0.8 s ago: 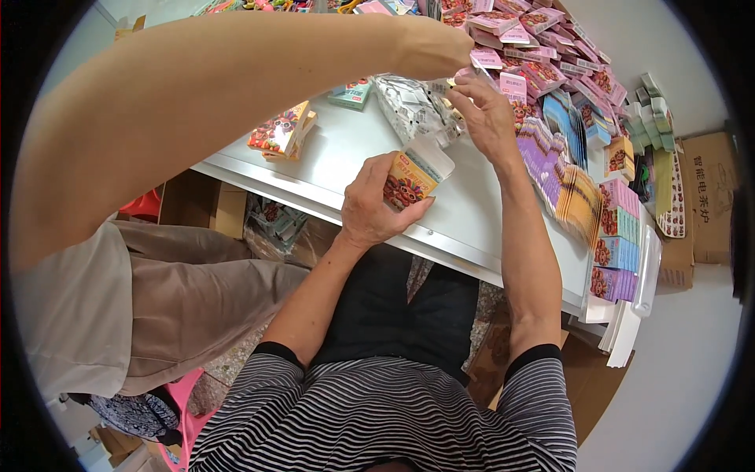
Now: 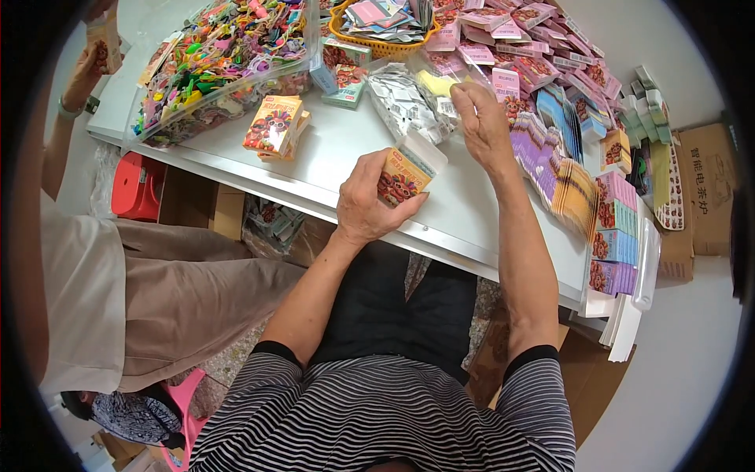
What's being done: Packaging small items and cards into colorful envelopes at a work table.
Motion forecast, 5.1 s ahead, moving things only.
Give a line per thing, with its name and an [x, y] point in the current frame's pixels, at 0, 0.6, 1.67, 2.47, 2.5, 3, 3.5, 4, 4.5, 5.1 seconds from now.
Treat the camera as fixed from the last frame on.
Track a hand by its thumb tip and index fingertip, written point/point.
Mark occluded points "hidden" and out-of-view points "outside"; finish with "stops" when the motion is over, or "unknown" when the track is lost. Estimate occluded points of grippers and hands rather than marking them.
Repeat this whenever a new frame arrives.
small orange printed box: [406, 175] [406, 176] [410, 178] [413, 179] [414, 179] [416, 180] [413, 177] [418, 191] [440, 199] [452, 201]
black hair tie with purple charm: hidden hidden hidden [317, 7] [318, 6] [336, 0] outside [437, 163] hidden hidden
right hand: [455, 92]/[457, 93] [456, 114]/[464, 116] [300, 42]/[289, 33] outside/[293, 1] outside/[292, 6] [276, 33]/[279, 27] outside [446, 164]/[448, 163] [484, 183]/[483, 162] [501, 202]/[513, 173]

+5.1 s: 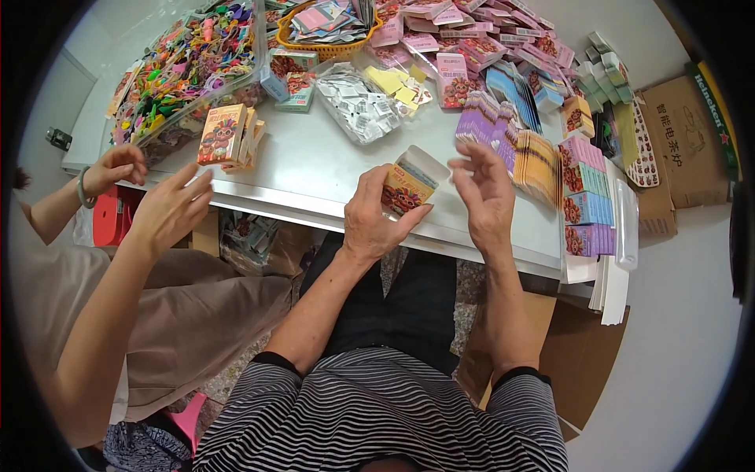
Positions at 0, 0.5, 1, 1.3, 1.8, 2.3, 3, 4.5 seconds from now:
small orange printed box: [408, 185] [433, 190] [428, 205] [431, 191] [429, 191] [426, 188] [429, 191] [212, 132]
left hand: [424, 208]/[391, 164] [419, 200]/[415, 162] [417, 203]/[420, 184] [417, 188]/[419, 174] [418, 192]/[418, 182] [417, 177]/[420, 168] [416, 193]/[425, 182] [210, 129]/[200, 124]
right hand: [456, 178]/[464, 147] [441, 196]/[461, 165] [442, 204]/[446, 194] [441, 196]/[454, 173] [441, 206]/[438, 184] [442, 197]/[436, 184] [439, 200]/[439, 187] [303, 162]/[304, 158]

